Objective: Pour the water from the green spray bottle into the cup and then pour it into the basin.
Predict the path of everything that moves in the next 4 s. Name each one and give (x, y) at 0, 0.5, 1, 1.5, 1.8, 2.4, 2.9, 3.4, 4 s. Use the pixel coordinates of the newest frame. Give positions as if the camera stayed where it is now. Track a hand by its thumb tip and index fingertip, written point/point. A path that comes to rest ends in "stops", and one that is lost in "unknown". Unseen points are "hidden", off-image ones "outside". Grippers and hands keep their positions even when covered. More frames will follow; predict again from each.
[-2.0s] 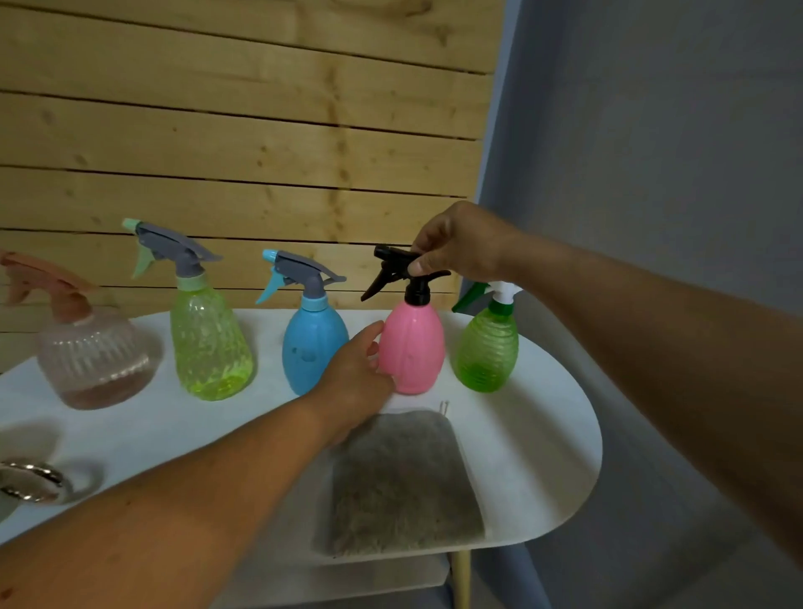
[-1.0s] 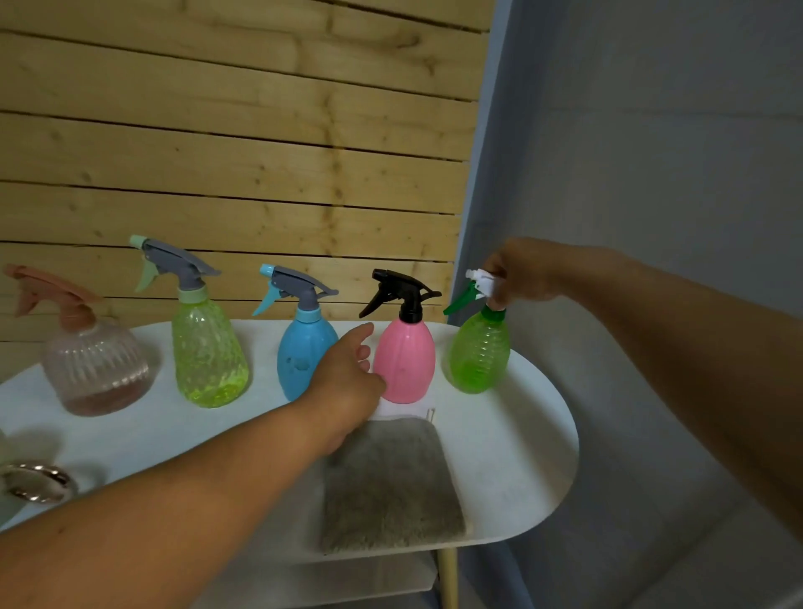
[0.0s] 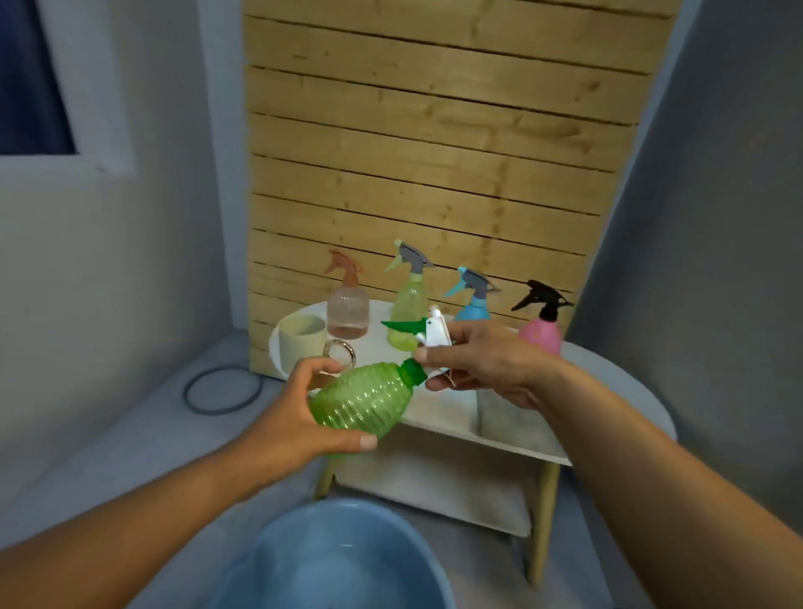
green ribbed spray bottle body: (364, 398) (324, 452) (325, 454) (323, 459) (323, 461) (322, 458) (305, 446) (300, 452) (297, 448)
white and green spray head: (430, 339) (397, 398) (395, 399) (393, 409) (394, 407) (408, 385) (456, 374) (465, 385) hidden
left hand: (374, 448)/(349, 371) (303, 420)/(312, 429) (295, 439)/(324, 447) (321, 492)/(306, 432) (296, 434)/(319, 445) (314, 458)/(326, 458) (304, 474)/(302, 436) (311, 505)/(306, 426) (310, 491)/(295, 418)
right hand: (415, 359)/(418, 355) (377, 418)/(384, 417) (376, 406)/(381, 408) (368, 414)/(382, 418) (371, 415)/(380, 415) (390, 394)/(401, 391) (456, 370)/(458, 387) (470, 395)/(481, 403) (406, 362)/(412, 367)

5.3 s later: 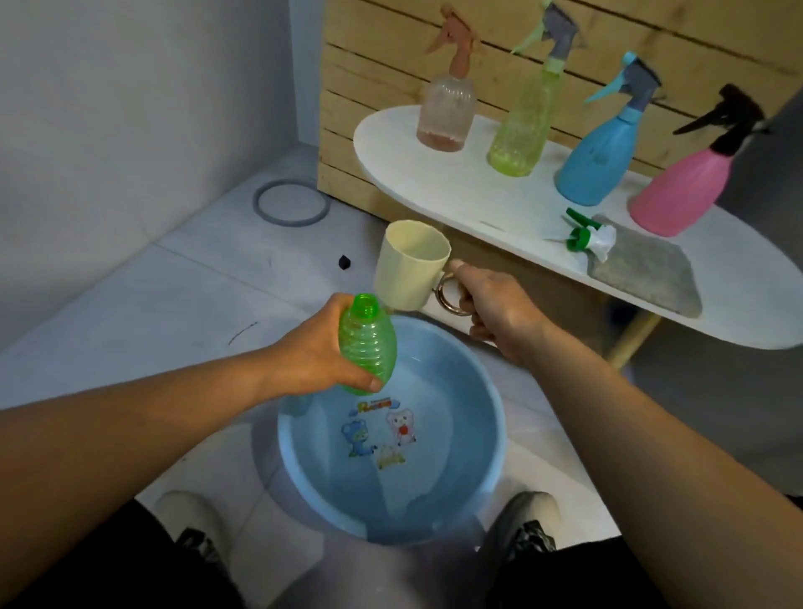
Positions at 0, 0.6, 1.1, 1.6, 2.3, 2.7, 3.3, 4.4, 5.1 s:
green ribbed spray bottle body: (368, 344) (382, 330) (375, 332) (358, 307) (372, 301) (364, 303) (367, 305) (370, 310) (371, 313)
cream cup with gold ring handle: (410, 265) (433, 392) (416, 401) (393, 372) (439, 232) (427, 229) (417, 241) (410, 242) (410, 242)
left hand: (379, 388)/(369, 308) (394, 359)/(383, 299) (389, 362)/(377, 302) (377, 338)/(355, 274) (385, 341)/(374, 268) (380, 340)/(367, 268) (386, 346)/(371, 274) (384, 354)/(372, 278) (387, 357)/(374, 280)
right hand: (452, 257)/(460, 288) (453, 397)/(449, 401) (425, 419)/(423, 414) (415, 372)/(434, 386) (486, 226)/(506, 251) (470, 218)/(499, 246) (464, 228)/(499, 258) (457, 232)/(486, 260) (454, 234)/(483, 261)

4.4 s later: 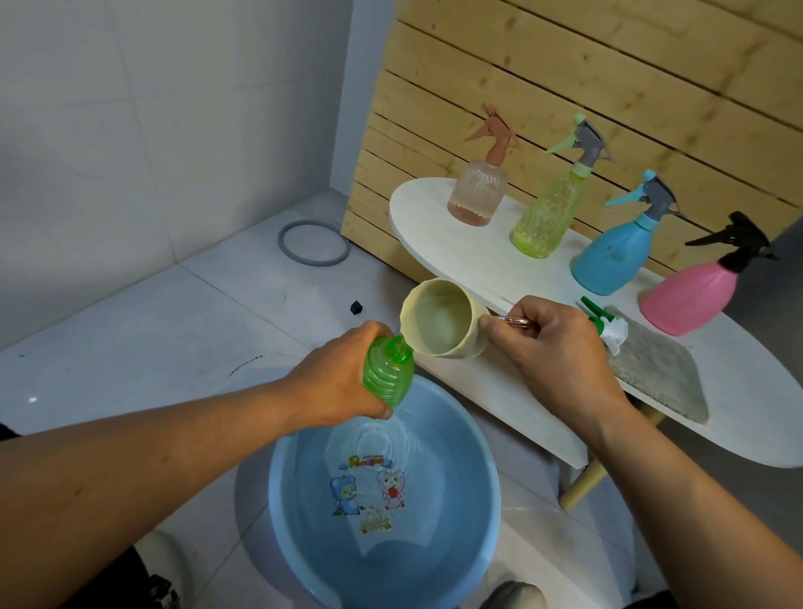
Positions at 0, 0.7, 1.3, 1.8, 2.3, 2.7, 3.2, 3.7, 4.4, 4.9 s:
left hand: (397, 417)/(395, 339) (400, 420)/(397, 342) (399, 421)/(396, 344) (400, 425)/(396, 346) (399, 426)/(397, 349) (399, 428)/(397, 348) (399, 430)/(397, 349) stops

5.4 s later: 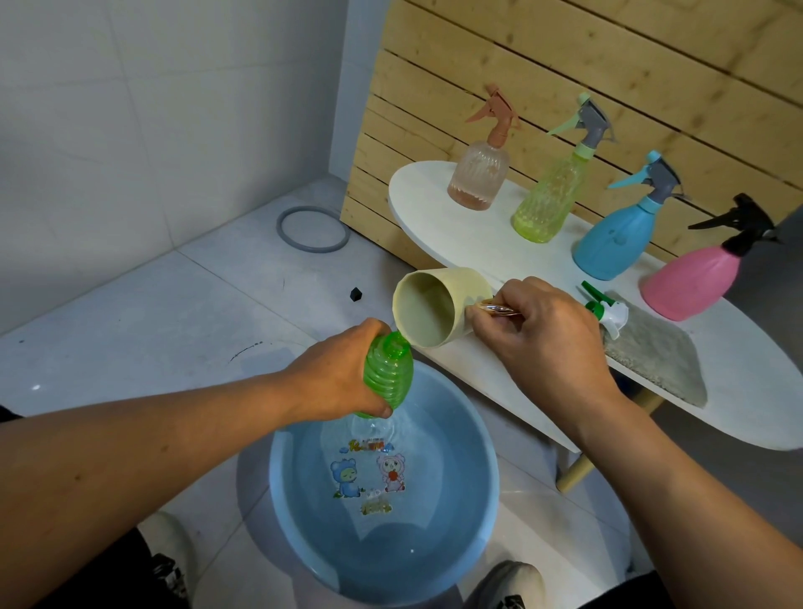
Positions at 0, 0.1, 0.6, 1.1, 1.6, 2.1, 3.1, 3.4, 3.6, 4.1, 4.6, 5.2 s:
green ribbed spray bottle body: (388, 369) (389, 369) (389, 369) (389, 370) (389, 370) (389, 370) (390, 365) (383, 357) (383, 349) (399, 356) (396, 328) (372, 286)
cream cup with gold ring handle: (439, 306) (439, 306) (437, 304) (436, 303) (433, 301) (434, 298) (432, 287) (430, 324) (419, 380) (418, 426) (386, 423) (443, 311)
left hand: (396, 418)/(396, 338) (396, 418)/(396, 338) (397, 418)/(396, 337) (397, 418)/(396, 337) (398, 417)/(395, 336) (398, 417)/(396, 335) (402, 408)/(396, 331) (398, 395)/(386, 323) (399, 388)/(389, 316) (413, 396)/(404, 330) (415, 365)/(400, 299) (392, 326)/(375, 249)
right hand: (476, 307)/(498, 327) (475, 307)/(499, 327) (471, 308)/(496, 327) (469, 308)/(496, 328) (466, 307)/(496, 328) (465, 307)/(492, 325) (468, 297)/(494, 328) (467, 311)/(468, 341) (441, 383)/(445, 400) (436, 450)/(431, 441) (410, 430)/(407, 448) (479, 306)/(491, 323)

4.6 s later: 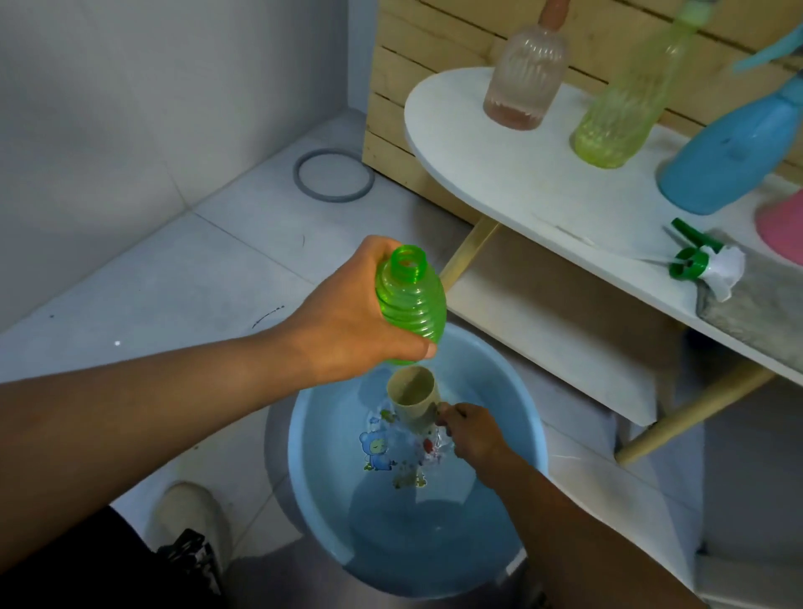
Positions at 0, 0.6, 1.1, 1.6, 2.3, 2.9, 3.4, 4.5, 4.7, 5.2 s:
green ribbed spray bottle body: (410, 301) (365, 251) (407, 290) (430, 318) (430, 322) stops
cream cup with gold ring handle: (414, 398) (472, 279) (515, 205) (510, 215) (500, 221) stops
left hand: (436, 349)/(415, 262) (395, 307)/(368, 196) (436, 351)/(415, 235) (457, 387)/(432, 276) (454, 381)/(429, 276) (452, 381)/(427, 277) (454, 385)/(430, 276) stops
right hand: (442, 406)/(439, 427) (524, 270)/(541, 292) (599, 192)/(632, 259) (596, 207)/(637, 267) (582, 218)/(629, 269) (581, 223)/(630, 273) (579, 224)/(628, 274) (574, 227)/(622, 272) (575, 225)/(621, 272) (569, 229)/(617, 272)

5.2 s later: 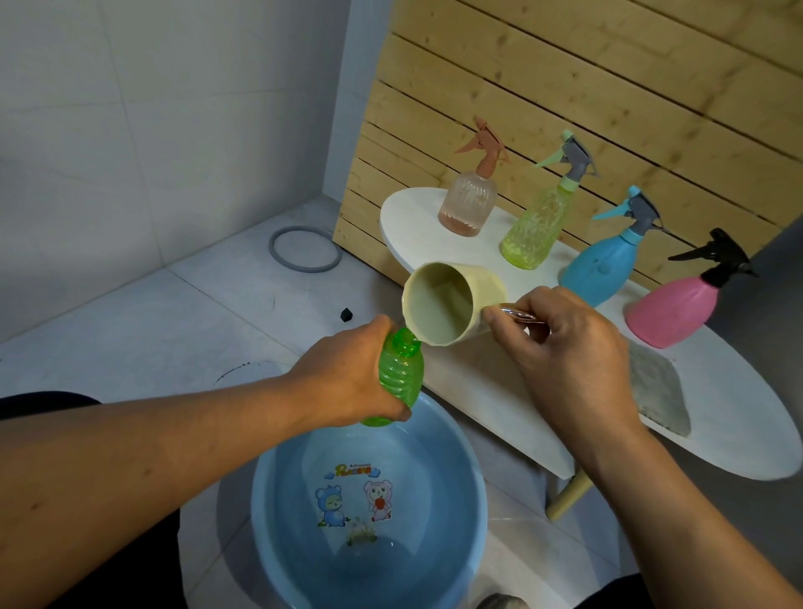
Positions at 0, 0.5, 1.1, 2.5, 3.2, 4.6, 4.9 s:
green ribbed spray bottle body: (400, 372) (399, 373) (399, 373) (399, 374) (398, 371) (384, 352) (391, 343)
cream cup with gold ring handle: (450, 303) (451, 304) (451, 302) (449, 295) (442, 285) (409, 453) (386, 457)
left hand: (415, 419)/(403, 340) (417, 419)/(404, 337) (416, 421)/(403, 339) (416, 420)/(406, 335) (417, 416)/(406, 332) (401, 390)/(390, 321) (410, 380)/(396, 315)
right hand: (491, 310)/(519, 337) (488, 310)/(512, 334) (491, 309)/(511, 332) (484, 309)/(504, 325) (477, 309)/(500, 317) (422, 463)/(423, 461) (396, 479)/(397, 478)

